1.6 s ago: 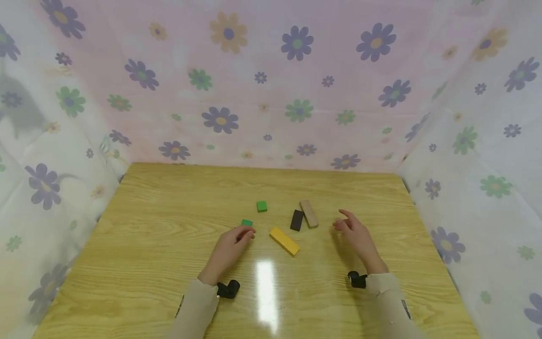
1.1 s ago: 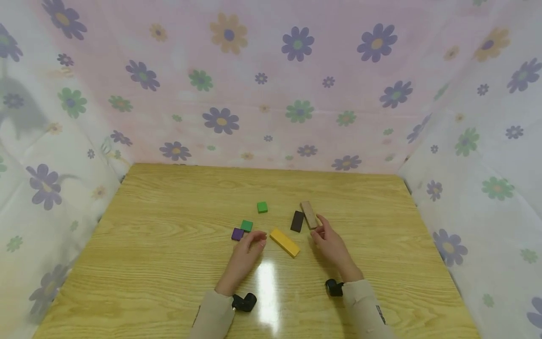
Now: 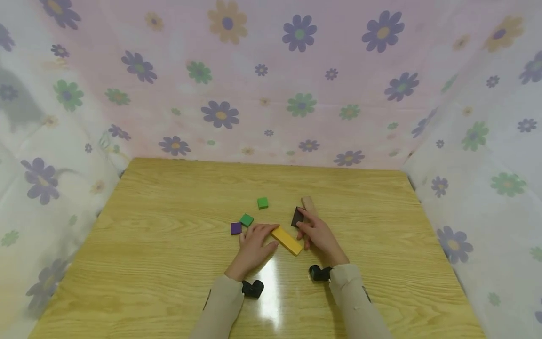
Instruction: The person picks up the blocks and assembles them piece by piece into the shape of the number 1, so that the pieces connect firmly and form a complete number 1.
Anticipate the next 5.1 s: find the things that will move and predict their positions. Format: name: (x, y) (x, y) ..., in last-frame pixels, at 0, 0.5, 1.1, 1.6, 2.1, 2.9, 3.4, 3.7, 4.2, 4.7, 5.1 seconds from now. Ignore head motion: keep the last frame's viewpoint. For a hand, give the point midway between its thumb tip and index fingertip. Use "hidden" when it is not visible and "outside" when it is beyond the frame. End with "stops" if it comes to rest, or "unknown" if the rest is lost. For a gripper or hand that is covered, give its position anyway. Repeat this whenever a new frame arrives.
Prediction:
dark brown rectangular block: (298, 217) (298, 216) (295, 220) (291, 223) (286, 226) (282, 231) stops
left hand: (283, 234) (287, 238) (288, 246) (285, 251) stops
right hand: (302, 217) (301, 214) (299, 217) (294, 219) (289, 222) (285, 229) (286, 225) (292, 219) (302, 212) (318, 206) (315, 207)

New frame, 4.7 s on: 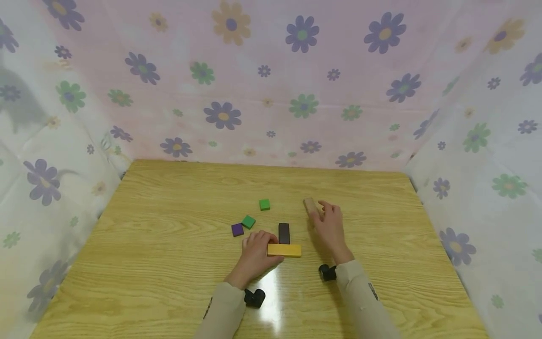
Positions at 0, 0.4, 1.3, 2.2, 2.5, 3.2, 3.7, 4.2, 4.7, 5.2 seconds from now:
long natural wood block: (312, 210) (309, 211) (308, 208) (295, 204) (290, 204) (283, 207) stops
right hand: (320, 207) (317, 209) (314, 204) (301, 202) (295, 201) (287, 201) (286, 203) (285, 205) (286, 205) (288, 201)

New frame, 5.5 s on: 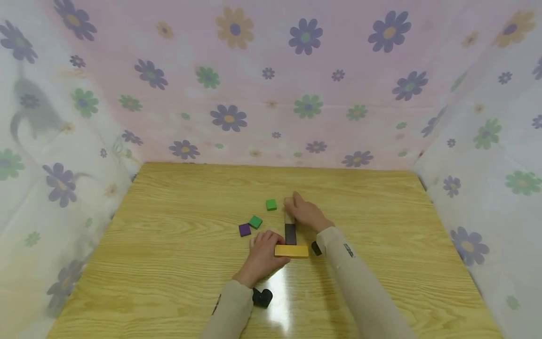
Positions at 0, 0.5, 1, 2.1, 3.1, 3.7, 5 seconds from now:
light green square block: (271, 204) (271, 204) (271, 204) (273, 193) (299, 188) (298, 191) (291, 190)
right hand: (296, 197) (291, 197) (276, 201) (276, 193) (303, 186) (303, 191) (296, 187)

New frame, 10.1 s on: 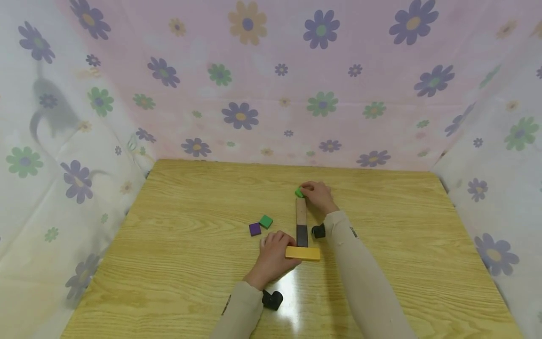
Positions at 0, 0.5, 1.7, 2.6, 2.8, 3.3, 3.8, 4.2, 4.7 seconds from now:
left hand: (304, 255) (304, 255) (304, 258) (305, 257) (304, 257) (305, 257) (304, 249) (296, 238) (266, 227)

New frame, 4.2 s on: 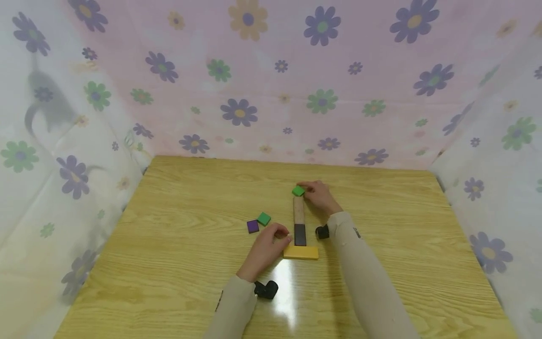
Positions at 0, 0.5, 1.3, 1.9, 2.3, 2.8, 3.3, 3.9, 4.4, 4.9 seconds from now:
darker green square block: (263, 218) (263, 218) (263, 218) (266, 217) (269, 214) (275, 210) (280, 201) (286, 194) (289, 194) (290, 193)
left hand: (295, 236) (265, 224) (263, 225) (271, 221) (274, 216) (277, 210) (283, 202) (288, 195) (291, 194) (292, 193)

